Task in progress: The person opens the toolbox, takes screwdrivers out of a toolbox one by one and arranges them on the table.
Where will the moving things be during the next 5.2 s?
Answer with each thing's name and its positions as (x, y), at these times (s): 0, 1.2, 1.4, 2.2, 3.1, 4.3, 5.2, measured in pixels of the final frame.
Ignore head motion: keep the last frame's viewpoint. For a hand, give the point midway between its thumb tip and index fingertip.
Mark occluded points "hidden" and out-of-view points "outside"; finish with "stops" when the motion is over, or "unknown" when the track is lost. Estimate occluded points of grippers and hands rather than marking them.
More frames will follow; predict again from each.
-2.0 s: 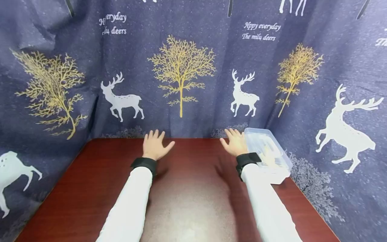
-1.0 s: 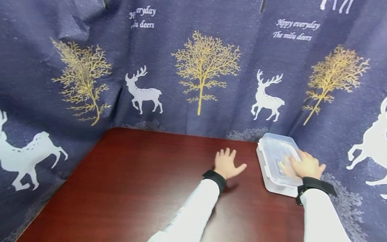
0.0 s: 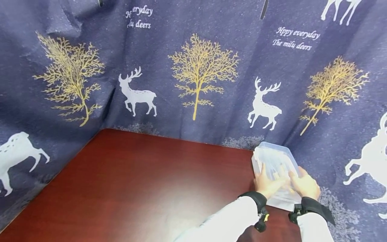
clear-lidded white plastic toolbox: (277, 176) (259, 176) (252, 177) (223, 183) (194, 186) (175, 185) (180, 184)
left hand: (276, 171) (258, 174) (250, 175) (218, 180) (185, 182) (167, 175) (199, 163)
right hand: (297, 169) (278, 169) (271, 169) (242, 173) (213, 178) (196, 177) (198, 178)

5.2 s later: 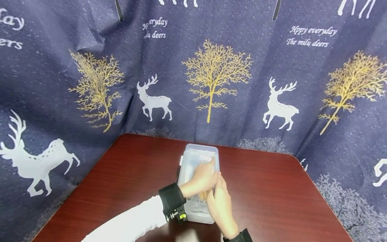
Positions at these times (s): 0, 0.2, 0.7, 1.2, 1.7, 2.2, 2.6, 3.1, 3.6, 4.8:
left hand: (216, 164) (210, 161) (204, 158) (201, 157) stops

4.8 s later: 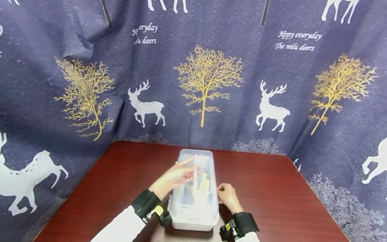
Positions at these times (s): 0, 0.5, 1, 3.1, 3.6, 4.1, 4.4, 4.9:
clear-lidded white plastic toolbox: (195, 191) (192, 190) (192, 190) (182, 191) stops
left hand: (194, 162) (181, 157) (169, 155) unknown

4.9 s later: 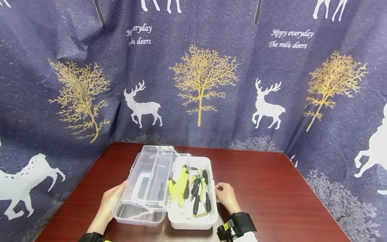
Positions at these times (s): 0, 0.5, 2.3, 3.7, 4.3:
yellow-handled screwdriver: (179, 196) (179, 196) (178, 199) (177, 189) (181, 184)
left hand: (125, 184) (127, 191) (128, 175) stops
right hand: (214, 191) (214, 192) (176, 191) (174, 190) (180, 185)

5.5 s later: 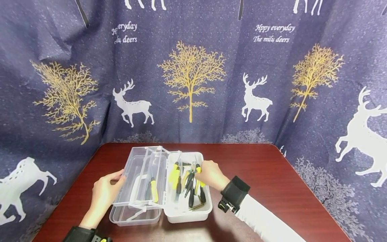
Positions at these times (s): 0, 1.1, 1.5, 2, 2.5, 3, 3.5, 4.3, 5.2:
yellow-handled screwdriver: (200, 174) (221, 177) (221, 183) (221, 186) stops
right hand: (200, 176) (221, 178) (220, 184) (220, 188) (220, 191) (221, 190) (220, 190) (220, 185) (210, 171)

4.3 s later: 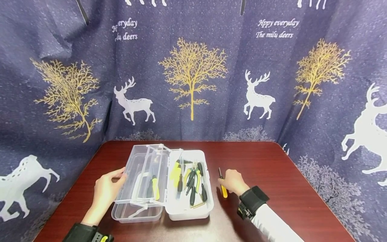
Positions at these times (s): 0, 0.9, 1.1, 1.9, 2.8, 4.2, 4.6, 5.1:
yellow-handled screwdriver: (175, 169) (175, 169) (175, 169) (175, 169) (172, 175) (163, 168) stops
yellow-handled screwdriver: (177, 176) (177, 176) (177, 176) (177, 176) (177, 176) (179, 179) (183, 179) (186, 173)
right hand: (221, 183) (211, 169) (205, 167) (183, 168) (176, 176) (174, 174) (178, 172) (185, 170)

